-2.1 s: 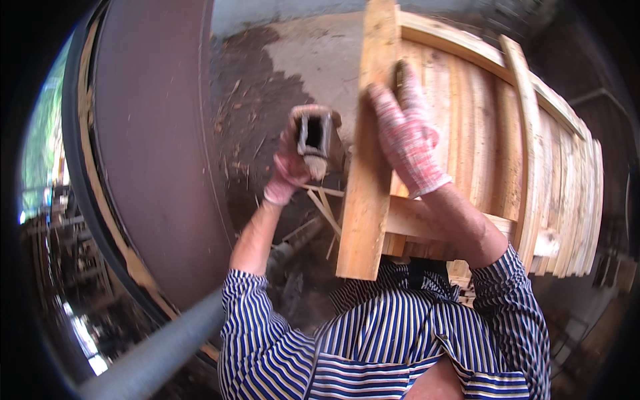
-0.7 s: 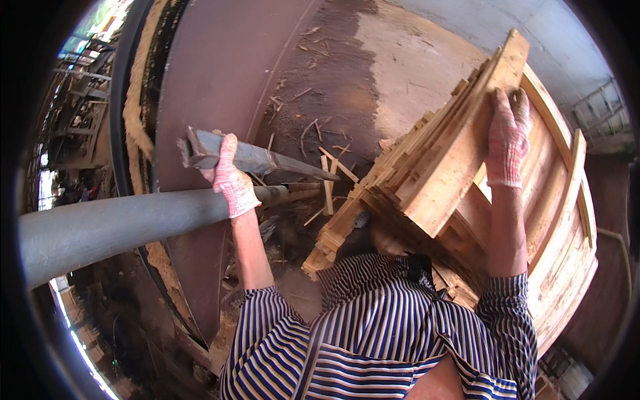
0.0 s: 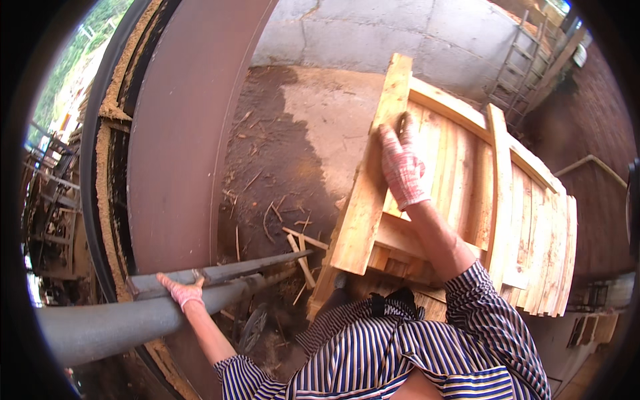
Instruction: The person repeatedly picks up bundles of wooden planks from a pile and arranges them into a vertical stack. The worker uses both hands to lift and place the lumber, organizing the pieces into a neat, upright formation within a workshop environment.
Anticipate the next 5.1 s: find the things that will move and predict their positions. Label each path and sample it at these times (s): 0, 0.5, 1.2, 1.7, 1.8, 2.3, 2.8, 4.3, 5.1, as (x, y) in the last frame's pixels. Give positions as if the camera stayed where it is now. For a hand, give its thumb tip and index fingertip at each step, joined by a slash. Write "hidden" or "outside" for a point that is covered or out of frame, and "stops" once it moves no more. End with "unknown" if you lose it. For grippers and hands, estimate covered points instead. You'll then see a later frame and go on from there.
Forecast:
grey square metal tube: (220, 273) (307, 279) stops
wooden plank: (375, 165) (381, 164) (519, 226) (514, 221) (497, 212) (544, 229) (544, 237) (552, 198) (554, 192)
wooden plank: (501, 195) (501, 195) (501, 195) (501, 195) (501, 195) (544, 236) (542, 243) (552, 204) (552, 197)
wooden plank: hidden (408, 108) (371, 161) (372, 160) (374, 158) (416, 170) (462, 138) stops
wooden plank: (485, 130) (485, 130) (485, 130) (485, 130) (485, 130) (485, 130) (493, 138) (522, 150) (499, 128)
left hand: (158, 274)/(168, 273) (239, 173)/(255, 167) (380, 146)/(363, 103) (378, 145)/(357, 102) (373, 144)/(353, 102) (429, 133)/(423, 87) (503, 160)/(514, 136) (517, 197)/(525, 166) (471, 129)/(478, 109)
right hand: (385, 127)/(407, 117) (365, 143)/(399, 113) (517, 209)/(531, 188) (521, 192)/(531, 178) (498, 187)/(515, 171) (537, 237)/(541, 196) (540, 256)/(543, 224) (550, 205)/(548, 184) (552, 194)/(547, 174)

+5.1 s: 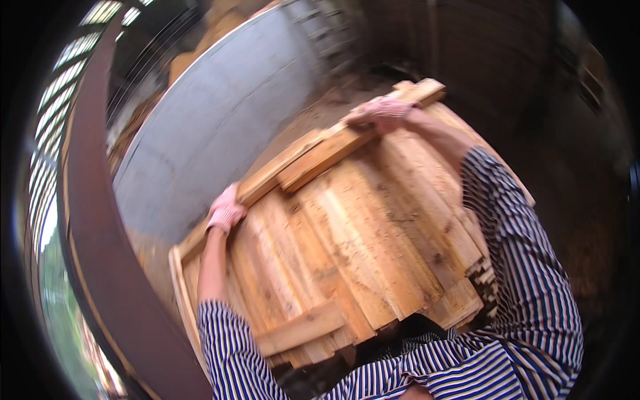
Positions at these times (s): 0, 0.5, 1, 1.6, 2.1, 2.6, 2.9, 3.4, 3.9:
wooden plank: (184, 305) (189, 330) (195, 322) (423, 244) (419, 242) (418, 236) (416, 231) (423, 223) (492, 204)
wooden plank: (250, 188) (243, 199) (243, 199) (243, 199) (243, 199) (243, 199) (243, 199) (243, 199) hidden
wooden plank: (298, 330) (298, 330) (298, 330) (279, 316) (278, 306) (278, 306) (274, 305) hidden hidden
left hand: (236, 223)/(229, 198) (201, 289)/(170, 278) (173, 265)/(174, 256) (294, 343)/(281, 304) (293, 338)/(280, 303) (298, 334)/(287, 299) (296, 334)/(283, 297) (371, 361)/(375, 325) (473, 303)/(467, 294)
right hand: (363, 136)/(336, 134) (372, 182)/(334, 163) (230, 296)/(223, 252) (475, 236)/(449, 200) (449, 221)/(424, 212) (453, 218)/(430, 208) (456, 216)/(426, 207) (449, 214)/(433, 200) (521, 241)/(520, 229)

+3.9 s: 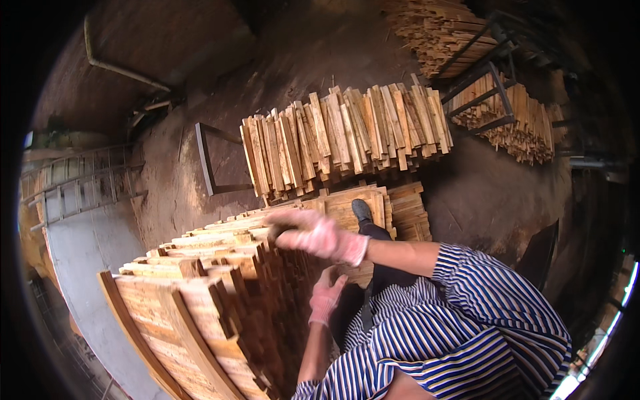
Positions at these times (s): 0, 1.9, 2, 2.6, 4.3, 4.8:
pale wooden plank: hidden (337, 128) (337, 129) (331, 143) (163, 365) (225, 321)
wooden plank: hidden (323, 131) (321, 132) (325, 142) outside outside
left hand: (345, 276)/(334, 266) (333, 148)/(320, 142) (332, 148)/(320, 143) (339, 164)/(336, 161) outside outside
right hand: (283, 243)/(269, 224) (338, 151)/(346, 136) (340, 149)/(346, 134) (337, 167)/(340, 149) outside (229, 355)/(201, 368)

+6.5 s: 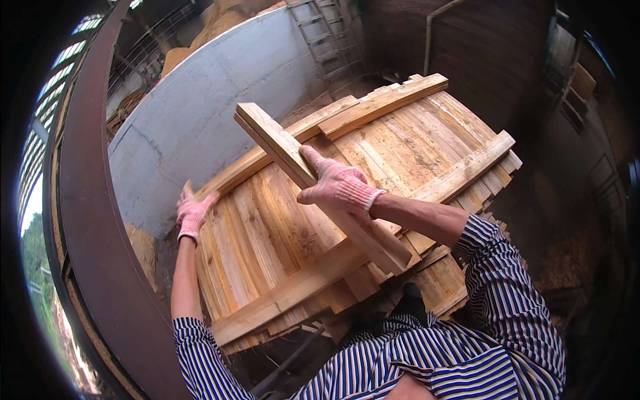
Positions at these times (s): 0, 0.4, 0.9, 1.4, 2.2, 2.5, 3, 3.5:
wooden plank: (322, 180) (336, 192) (327, 189) (312, 198) (315, 205) (298, 215) (296, 220) (219, 272)
wooden plank: (315, 190) (330, 199) (322, 197) (309, 206) (311, 213) (292, 222) (324, 208) (236, 266)
left hand: (223, 191)/(195, 177) (204, 212)/(199, 196) (201, 215)/(194, 199) (204, 215)/(196, 198) (238, 343)/(230, 307) (237, 334)/(226, 301) (277, 201)/(265, 196) (208, 255)/(208, 242)
right hand: (310, 199)/(313, 150) (323, 202)/(317, 164) (319, 201)/(318, 160) (296, 203)/(296, 155) (294, 212)/(295, 166) (279, 213)/(286, 170) (295, 197)/(304, 172) (226, 262)/(224, 234)

